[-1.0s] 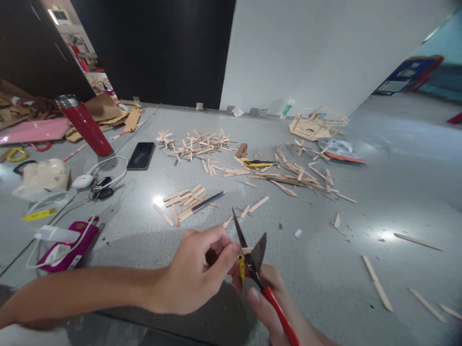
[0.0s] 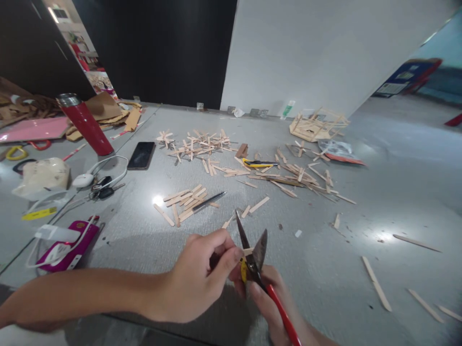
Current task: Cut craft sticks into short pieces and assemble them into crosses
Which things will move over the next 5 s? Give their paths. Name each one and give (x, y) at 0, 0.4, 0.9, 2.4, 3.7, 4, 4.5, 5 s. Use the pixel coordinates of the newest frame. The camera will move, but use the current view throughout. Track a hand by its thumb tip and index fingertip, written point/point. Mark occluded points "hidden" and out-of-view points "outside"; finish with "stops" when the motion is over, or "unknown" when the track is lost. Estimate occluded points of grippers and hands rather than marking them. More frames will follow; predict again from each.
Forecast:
short craft stick piece: (246, 252) (246, 255) (246, 256) (248, 260) (250, 262) (247, 264) (244, 253) (246, 255)
left hand: (243, 249)/(233, 271) (248, 254)/(234, 278) (252, 263)/(235, 285) (243, 267)/(240, 290) (252, 266)/(241, 294) (248, 270)/(234, 296) (246, 258)/(236, 286) (246, 256)/(242, 288)
right hand: (248, 279)/(240, 292) (252, 281)/(245, 296) (251, 283)/(240, 295) (248, 302)/(231, 263) (256, 303)/(232, 276) (247, 285)/(233, 302) (256, 296)/(242, 293) (259, 308)/(232, 274)

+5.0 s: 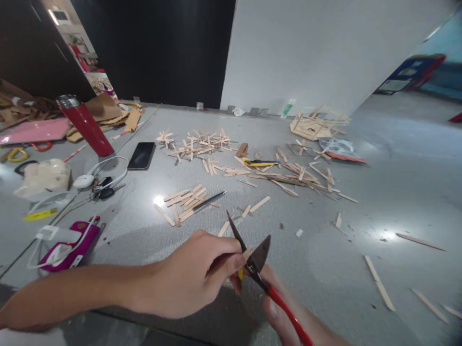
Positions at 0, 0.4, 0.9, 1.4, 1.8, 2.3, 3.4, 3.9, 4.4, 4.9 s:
scissors with red and yellow handles: (253, 272) (250, 274) (248, 275) (250, 275) (252, 275) (253, 272) (256, 282) (255, 282) (254, 278) (263, 239)
short craft stick piece: (246, 255) (242, 259) (241, 261) (241, 263) (244, 260) (246, 258) (249, 265) (248, 266) (246, 259) (227, 227)
left hand: (246, 256)/(242, 288) (239, 263)/(244, 295) (238, 263)/(243, 294) (233, 267)/(231, 302) (232, 264)/(234, 294) (242, 262)/(234, 290) (247, 271)/(239, 303) (243, 275)/(239, 299) (252, 267)/(236, 295) (232, 237)/(221, 256)
right hand: (260, 308)/(233, 274) (256, 313)/(227, 269) (256, 328)/(224, 271) unknown

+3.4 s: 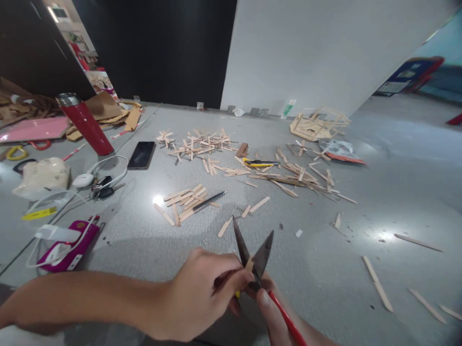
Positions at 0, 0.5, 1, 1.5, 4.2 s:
scissors with red and yellow handles: (256, 283) (255, 283) (255, 280) (265, 241) hidden
short craft stick piece: (249, 265) (247, 266) (246, 259) (227, 227) (207, 225)
left hand: (247, 271)/(239, 304) (244, 275)/(239, 300) (253, 268)/(236, 296) (232, 238)/(222, 256) (185, 208)/(190, 205)
right hand: (253, 292)/(235, 306) (251, 285)/(234, 305) (258, 284)/(240, 310) (253, 245)/(270, 257) unknown

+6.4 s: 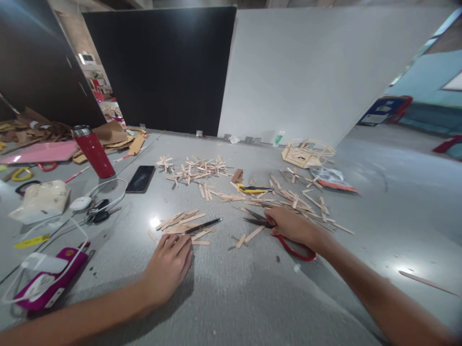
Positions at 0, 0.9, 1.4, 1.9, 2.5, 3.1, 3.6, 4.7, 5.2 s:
scissors with red and yellow handles: (269, 224) (256, 228) stops
black pen: (203, 226) (203, 226) (201, 227) (240, 222) (233, 242) (227, 246) (226, 247) (239, 226) (228, 247)
wooden craft stick: (199, 243) (211, 261) (208, 261) (210, 260) (204, 259) (202, 259) (200, 258) (205, 259) (200, 259)
left hand: (189, 249)/(193, 245) (195, 279)/(208, 275) (198, 295)/(209, 288) (192, 286)/(202, 275) (192, 285)/(202, 273) (191, 283)/(200, 272) (194, 292)/(200, 279) (193, 298)/(199, 286) (195, 294)/(201, 282)
right hand: (275, 232)/(271, 227) (262, 240)/(248, 236) (227, 220)/(218, 220) (232, 219)/(231, 224) (205, 250)/(214, 259) (201, 251)/(218, 263) (203, 250)/(219, 262) (213, 224)/(229, 240) (204, 250)/(221, 262)

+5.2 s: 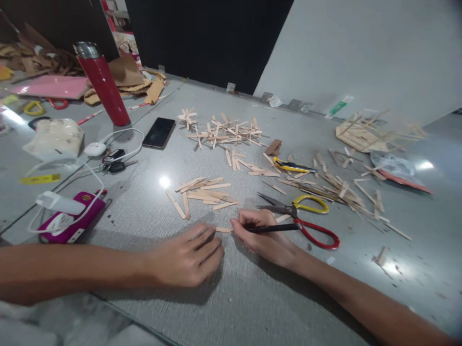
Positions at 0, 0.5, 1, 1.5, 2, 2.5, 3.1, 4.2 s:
black pen: (269, 228) (267, 228) (266, 227) (269, 227) (262, 225) stops
left hand: (216, 262)/(221, 251) (213, 259)/(220, 246) (217, 256)/(221, 245) (217, 255)/(222, 243) (216, 255)/(222, 243) (213, 255)/(221, 244) stops

